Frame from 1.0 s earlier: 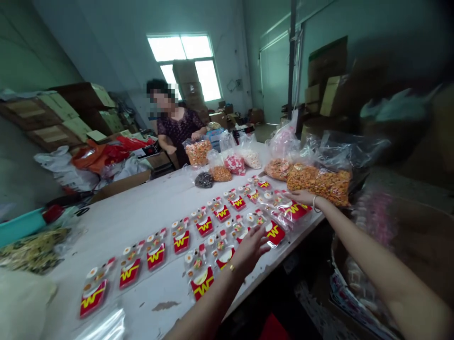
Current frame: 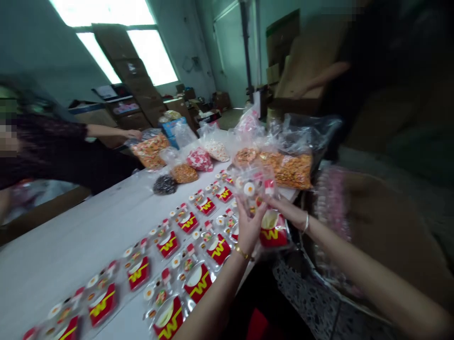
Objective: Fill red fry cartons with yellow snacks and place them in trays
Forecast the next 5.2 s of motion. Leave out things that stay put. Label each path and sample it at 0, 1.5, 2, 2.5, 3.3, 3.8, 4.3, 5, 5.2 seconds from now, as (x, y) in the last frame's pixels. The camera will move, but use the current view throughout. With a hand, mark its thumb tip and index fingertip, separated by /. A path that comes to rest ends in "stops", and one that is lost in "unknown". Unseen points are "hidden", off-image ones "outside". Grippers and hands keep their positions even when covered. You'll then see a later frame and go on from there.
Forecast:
stack of bagged toy food trays: (265, 213) (353, 184) (358, 191) hidden hidden hidden hidden hidden hidden
clear tray with red fry carton: (166, 310) (166, 310) (166, 310) (166, 310) outside outside outside stops
right hand: (263, 196)/(257, 188) (350, 189)/(354, 180) unknown

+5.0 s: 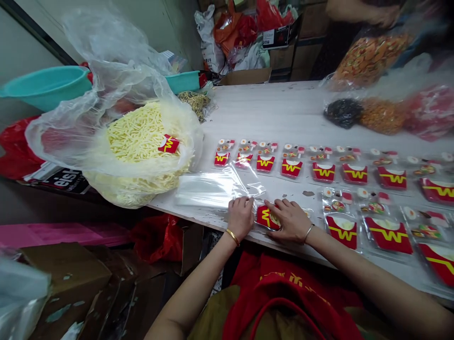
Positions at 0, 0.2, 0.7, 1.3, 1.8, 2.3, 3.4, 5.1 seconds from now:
clear tray with red fry carton: (277, 217) (276, 215) (286, 203) (292, 211) (277, 215) (280, 211) (265, 228) outside
clear plastic sleeve: (241, 186) (242, 187) (251, 187) (245, 200) (240, 222) (259, 223) (267, 233) outside
left hand: (252, 211)/(255, 202) (248, 211)/(247, 215) (261, 210)/(262, 204) (224, 177)/(221, 174) (248, 223)/(252, 208) (262, 223)/(269, 206) (290, 203)/(283, 204) (254, 180)/(253, 180)
right hand: (271, 233)/(266, 201) (268, 228)/(267, 198) (274, 208)/(283, 185) (286, 227)/(281, 192) (274, 237)/(260, 206) (291, 213)/(306, 197) (292, 217)/(288, 209) outside

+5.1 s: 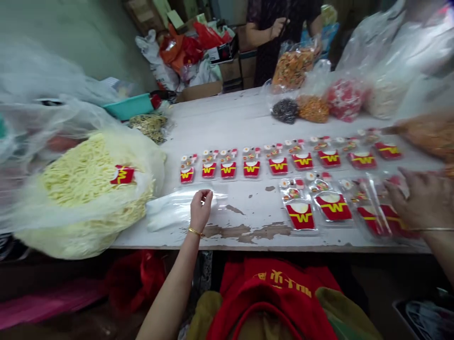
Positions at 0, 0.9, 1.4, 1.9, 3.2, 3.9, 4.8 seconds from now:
clear tray with red fry carton: (298, 207) (283, 209) (265, 220) (261, 219) (263, 211) (258, 219) (239, 241)
clear plastic sleeve: (193, 203) (190, 201) (199, 209) (202, 210) (221, 199) (231, 238) (234, 246)
left hand: (213, 193)/(213, 193) (227, 203)/(226, 206) (239, 213)/(237, 217) (234, 209)/(235, 213) (251, 220)/(249, 223) (247, 234)/(249, 219) (259, 195)/(255, 199)
right hand: (377, 182)/(383, 172) (294, 236)/(268, 205) (262, 240)/(245, 207) (258, 241)/(243, 203) (256, 220)/(260, 194) (273, 221)/(281, 199) (262, 203)/(266, 206)

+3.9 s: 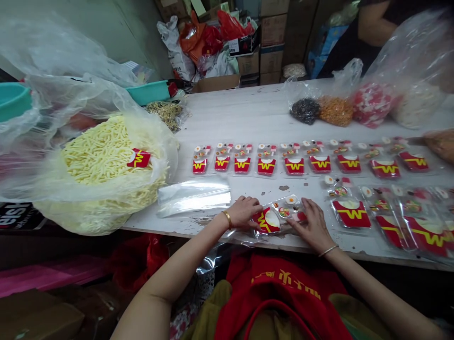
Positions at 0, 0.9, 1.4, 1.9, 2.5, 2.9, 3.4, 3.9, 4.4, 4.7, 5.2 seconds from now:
clear tray with red fry carton: (277, 216) (258, 236) (373, 215) (433, 222) (431, 226) stops
clear tray with red fry carton: (348, 207) (348, 207) (348, 207) (352, 198) (305, 219) (291, 219) (303, 225) (294, 230) (288, 227) (287, 228) (298, 222)
clear plastic sleeve: (252, 231) (256, 240) (374, 220) (433, 224) (431, 228) stops
clear plastic sleeve: hidden hidden hidden hidden (199, 195) (205, 194) (227, 200) (228, 200) (246, 194) (246, 201) (260, 200)
left hand: (261, 230)/(263, 216) (279, 192)/(273, 195) (295, 183)/(292, 171) (354, 228)/(356, 223) (238, 198)/(233, 197) (232, 200)/(232, 204) (261, 218)/(255, 213) (260, 212)/(258, 215) (269, 225)/(271, 210) (258, 218)/(259, 211) (279, 227)/(277, 230)
right hand: (289, 220)/(299, 199) (282, 200)/(284, 204) (394, 188)/(384, 188) outside (304, 241)/(289, 204) (284, 238)/(276, 202) (295, 248)/(287, 208) (286, 255)/(276, 211) (279, 250)/(271, 211) (277, 245)/(273, 210) (283, 227)/(288, 201)

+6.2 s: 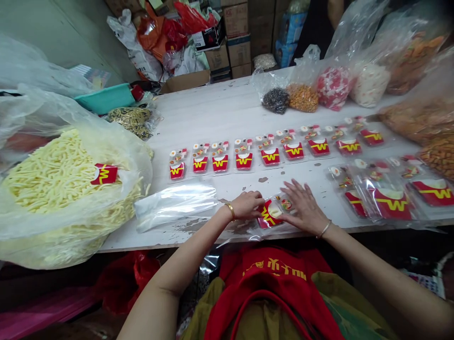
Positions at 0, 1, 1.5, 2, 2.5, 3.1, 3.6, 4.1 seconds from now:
clear tray with red fry carton: (277, 210) (287, 215) (314, 203) (296, 209) stops
clear tray with red fry carton: (243, 157) (243, 157) (246, 177) (248, 202) (247, 216) (265, 218) (266, 216) (256, 221)
clear plastic sleeve: (255, 225) (286, 220) (314, 206) (295, 212) stops
clear plastic sleeve: hidden hidden hidden (178, 208) (188, 210) (196, 208) (200, 208) (201, 208)
left hand: (263, 217)/(262, 211) (292, 168)/(289, 169) (260, 198)/(253, 196) (213, 214)/(208, 214) (216, 215)/(216, 219) (224, 214)/(226, 215) (230, 210)/(229, 213) (230, 220)/(230, 222)
right hand: (280, 215)/(281, 191) (304, 178)/(305, 181) (297, 217)/(291, 201) (258, 223)/(234, 199) (251, 233)/(233, 204) (260, 242)/(246, 207) (260, 239)/(250, 203) (250, 247)/(236, 207)

